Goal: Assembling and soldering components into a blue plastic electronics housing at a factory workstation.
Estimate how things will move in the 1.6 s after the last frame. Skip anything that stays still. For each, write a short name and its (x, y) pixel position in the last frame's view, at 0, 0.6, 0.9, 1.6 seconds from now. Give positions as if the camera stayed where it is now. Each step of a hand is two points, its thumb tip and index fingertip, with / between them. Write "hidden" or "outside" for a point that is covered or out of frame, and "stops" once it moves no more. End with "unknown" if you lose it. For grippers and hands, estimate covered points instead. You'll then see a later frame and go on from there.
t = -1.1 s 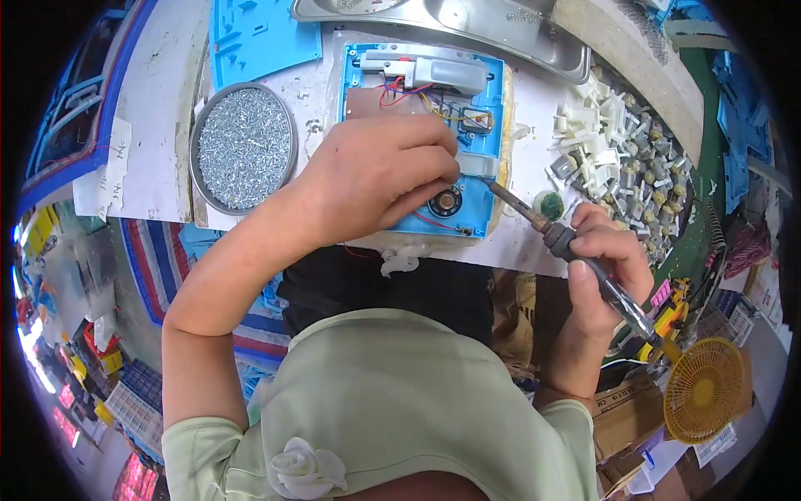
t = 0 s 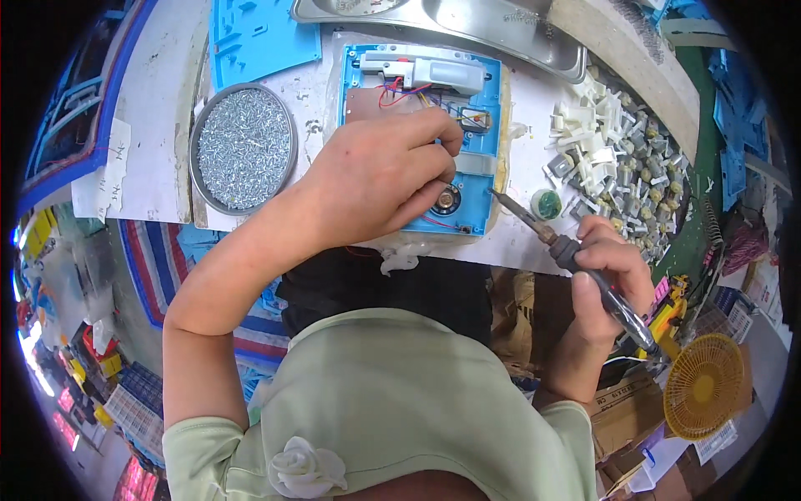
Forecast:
soldering iron with dark handle: (581, 264) (711, 334) (723, 284) (723, 244)
left hand: (429, 184)/(437, 174) (388, 174)/(416, 157) (380, 163)/(418, 149) (384, 183)/(406, 170)
right hand: (572, 276)/(586, 253) (706, 339)/(709, 331) (715, 270)/(714, 267) (445, 209)/(467, 206)

